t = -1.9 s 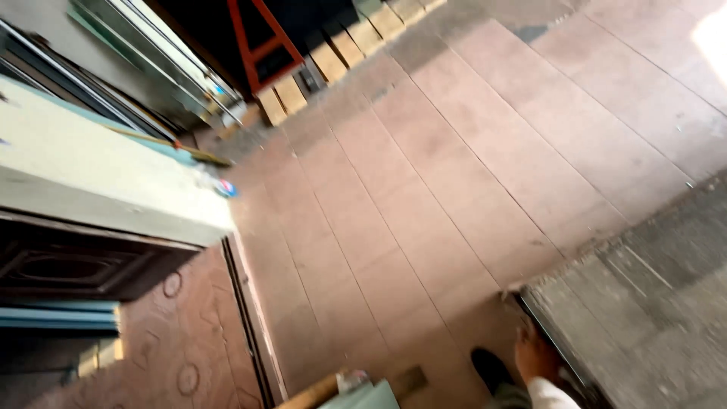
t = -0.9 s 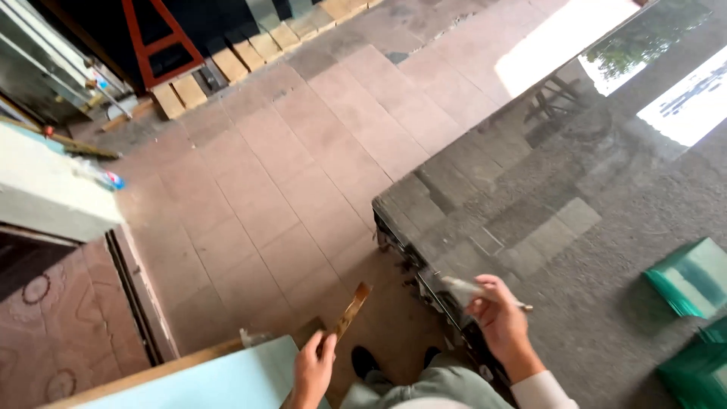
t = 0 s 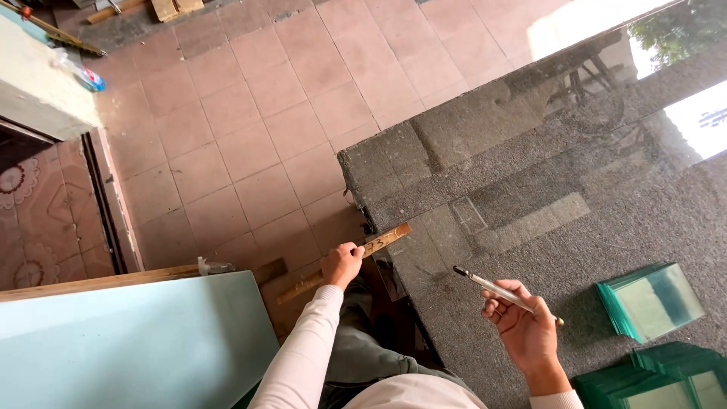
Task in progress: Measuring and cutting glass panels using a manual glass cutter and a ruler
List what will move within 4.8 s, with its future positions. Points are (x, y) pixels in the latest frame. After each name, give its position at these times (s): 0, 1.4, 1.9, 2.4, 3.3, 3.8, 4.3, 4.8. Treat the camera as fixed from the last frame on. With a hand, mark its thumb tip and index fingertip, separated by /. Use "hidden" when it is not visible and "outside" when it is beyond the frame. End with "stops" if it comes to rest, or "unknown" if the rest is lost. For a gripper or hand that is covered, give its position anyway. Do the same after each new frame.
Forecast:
wooden ruler: (346, 259) (342, 248) (350, 266) (371, 283) (364, 295) (341, 256) (342, 254) (345, 259)
pen-shaped glass cutter: (508, 295) (428, 219) (435, 245) (485, 303) (438, 298) (541, 269) (432, 220) (428, 234)
small clear glass pane: hidden hidden hidden hidden (418, 307) (508, 316) stops
left hand: (361, 248)/(358, 257) (367, 232)/(359, 244) (378, 251)/(366, 264) (388, 288)/(373, 289) (381, 300)/(375, 296) (365, 241)/(357, 251) (368, 238)/(359, 250) (375, 245)/(362, 256)
right hand: (522, 293)/(500, 286) (412, 216)/(415, 216) (422, 237)/(423, 243) (468, 291)/(469, 299) (427, 316)/(429, 322) (523, 263)/(511, 272) (417, 216)/(416, 218) (417, 230)/(421, 235)

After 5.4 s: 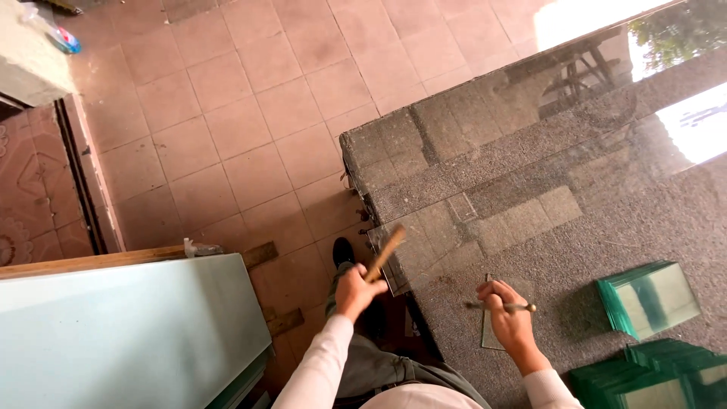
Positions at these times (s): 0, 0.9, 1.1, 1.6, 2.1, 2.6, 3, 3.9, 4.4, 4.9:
wooden ruler: (366, 281) (371, 287) (348, 267) (348, 242) (348, 241) (357, 266) (377, 307) (350, 278) (347, 250) (351, 239)
pen-shaped glass cutter: (502, 307) (456, 294) (542, 307) (506, 244) (444, 215) (450, 242) (488, 300) (429, 290) (559, 297) (466, 214)
small clear glass pane: hidden (433, 302) (503, 314) (513, 310) (513, 310) (513, 310) (513, 310) (513, 310) hidden hidden
small clear glass pane: hidden hidden hidden hidden hidden hidden hidden (393, 298) (519, 315) (527, 312)
left hand: (391, 283)/(374, 281) (389, 291)/(380, 288) (369, 251)/(359, 261) (379, 226)/(366, 238) (378, 227)/(366, 238) (394, 250)/(376, 261) (413, 301)/(392, 303) (366, 286)/(364, 284) (370, 233)/(362, 243) (380, 222)/(367, 234)
right hand: (489, 298)/(480, 304) (441, 313)/(439, 316) (518, 321)/(515, 320) (495, 236)/(485, 241) (428, 211)/(428, 211) (437, 236)/(439, 242) (474, 291)/(474, 300) (417, 299)/(414, 303) (550, 303)/(558, 318) (461, 200)/(449, 208)

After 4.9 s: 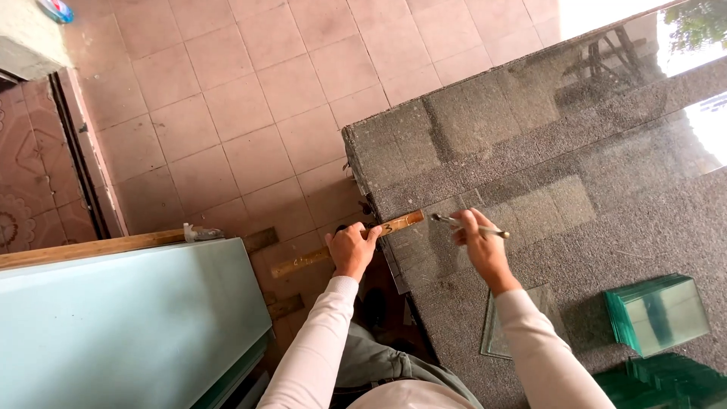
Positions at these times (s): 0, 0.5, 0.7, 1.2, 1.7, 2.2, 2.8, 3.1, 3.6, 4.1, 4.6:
wooden ruler: (348, 243) (347, 242) (350, 244) (378, 321) (369, 254) (357, 305) (339, 242) (339, 240) (341, 241) (366, 308) (374, 260)
pen-shaped glass cutter: (470, 226) (441, 222) (443, 227) (484, 308) (507, 337) (422, 313) (574, 287) (486, 232) (435, 219) (466, 303) (515, 336)
long clear glass strip: (568, 191) (568, 191) (568, 191) (568, 191) (590, 194) (555, 195) (555, 195) (555, 195) (555, 195) (555, 195) (575, 201)
small clear glass pane: hidden hidden hidden hidden hidden (393, 318) (539, 322) (528, 320) stops
left hand: (378, 227)/(365, 237) (379, 226)/(364, 236) (386, 232)/(367, 242) (415, 312)/(393, 316) (382, 257)/(376, 249) (372, 313)/(366, 312) (365, 229)/(356, 238) (369, 226)/(358, 236) (371, 226)/(358, 236) (402, 290)/(383, 300) (393, 266)/(383, 261)
right hand: (466, 212)/(452, 218) (427, 217)/(429, 218) (430, 224)/(433, 227) (472, 299)/(475, 307) (497, 330)/(481, 332) (407, 330)/(406, 327) (555, 294)/(551, 304) (481, 220)/(465, 227) (420, 214)/(423, 216) (449, 287)/(451, 291) (501, 327)/(491, 326)

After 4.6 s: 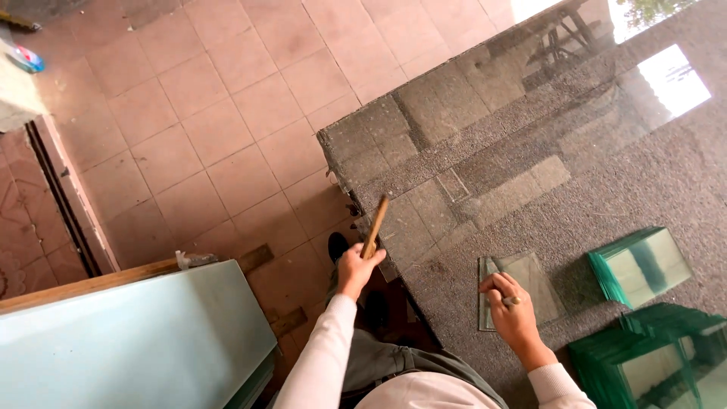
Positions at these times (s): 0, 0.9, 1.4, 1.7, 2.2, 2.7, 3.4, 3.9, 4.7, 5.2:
wooden ruler: (366, 252) (347, 282) (358, 233) (364, 230) (182, 270) outside (234, 325) (353, 241) (312, 250) (321, 232)
pen-shaped glass cutter: (507, 300) (493, 286) (552, 269) (483, 214) (625, 186) outside (612, 173) (570, 246) (424, 178) (414, 190)
long clear glass strip: (545, 168) (532, 171) (532, 171) (528, 180) (477, 182) (521, 117) (505, 164) (518, 165) stops
small clear glass pane: hidden (460, 310) (521, 288) stops
left hand: (384, 255)/(375, 252) (367, 280)/(356, 286) (373, 234)/(359, 238) (383, 242)/(377, 241) (194, 247)/(200, 258) (85, 372)/(83, 371) (253, 319)/(257, 320) (354, 254)/(355, 258) (332, 227)/(326, 239) (348, 211)/(338, 225)
right hand: (493, 293)/(483, 294) (478, 305)/(473, 306) (543, 280)/(547, 296) (484, 224)/(484, 195) (518, 187)/(560, 193) outside (583, 176)/(585, 184) (568, 223)/(544, 235) (408, 177)/(407, 177) (399, 188)/(398, 189)

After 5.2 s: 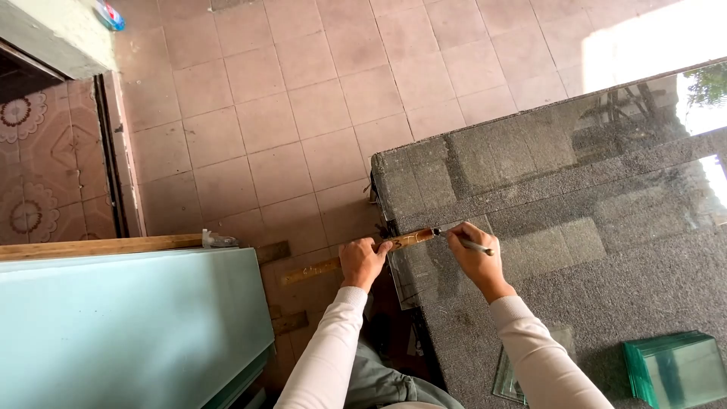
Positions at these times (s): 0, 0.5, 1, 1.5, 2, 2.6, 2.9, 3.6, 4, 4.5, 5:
wooden ruler: (358, 257) (358, 251) (358, 258) (379, 334) (382, 275) (396, 324) (359, 265) (358, 259) (358, 259) (369, 304) (379, 296)
pen-shaped glass cutter: (466, 242) (455, 241) (453, 253) (485, 336) (512, 380) (493, 353) (593, 376) (467, 249) (454, 250) (472, 308) (508, 367)
long clear glass strip: (566, 231) (566, 231) (566, 231) (566, 231) (561, 235) (549, 238) (549, 238) (549, 238) (549, 238) (549, 238) (544, 248)
small clear glass pane: hidden hidden hidden hidden hidden (456, 363) (545, 367) (570, 354) stops
left hand: (390, 243)/(375, 253) (393, 237)/(374, 250) (395, 244)/(375, 256) (416, 320)/(395, 333) (396, 281)/(392, 272) (416, 339)/(397, 332) (385, 259)/(374, 266) (392, 248)/(377, 259) (392, 246)/(377, 257) (410, 291)/(389, 303) (396, 308)/(379, 302)
right hand: (451, 237)/(448, 237) (438, 237)/(441, 235) (440, 244)/(445, 246) (470, 327)/(473, 327) (509, 384)/(491, 376) (473, 367)/(470, 371) (572, 390)/(566, 389) (456, 237)/(450, 240) (439, 244)/(442, 244) (457, 292)/(458, 301) (495, 354)/(490, 356)

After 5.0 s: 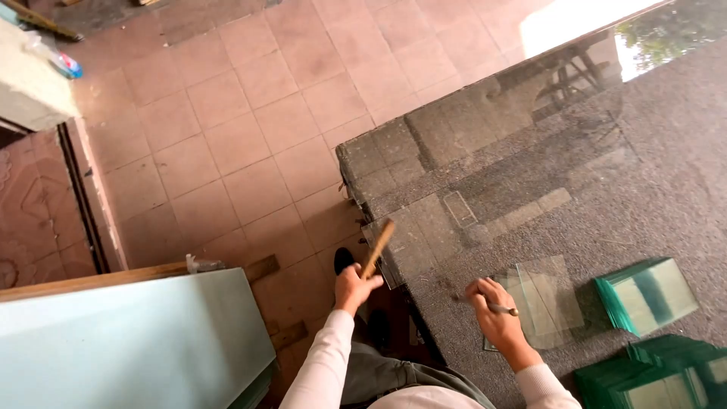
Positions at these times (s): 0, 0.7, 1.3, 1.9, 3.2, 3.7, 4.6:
wooden ruler: (365, 273) (328, 295) (335, 258) (338, 240) (373, 309) (370, 249) (327, 270)
pen-shaped glass cutter: (488, 306) (408, 298) (576, 297) (451, 190) (463, 283) (499, 299) (562, 296)
long clear glass strip: (511, 204) (489, 201) (489, 201) (489, 201) (489, 201) (487, 202) (470, 205)
small clear glass pane: hidden (367, 305) (532, 306) (531, 299) (531, 299) (531, 299) hidden
left hand: (382, 280)/(366, 279) (345, 300)/(342, 305) (353, 239)/(343, 253) (365, 220)/(354, 236) (400, 289)/(388, 299) (385, 248)/(385, 251) (343, 249)/(338, 264)
right hand: (475, 297)/(471, 300) (393, 310)/(393, 299) (560, 311)/(557, 316) (442, 180)/(436, 187) (448, 274)/(456, 279) (489, 298)/(473, 302) (539, 311)/(539, 321)

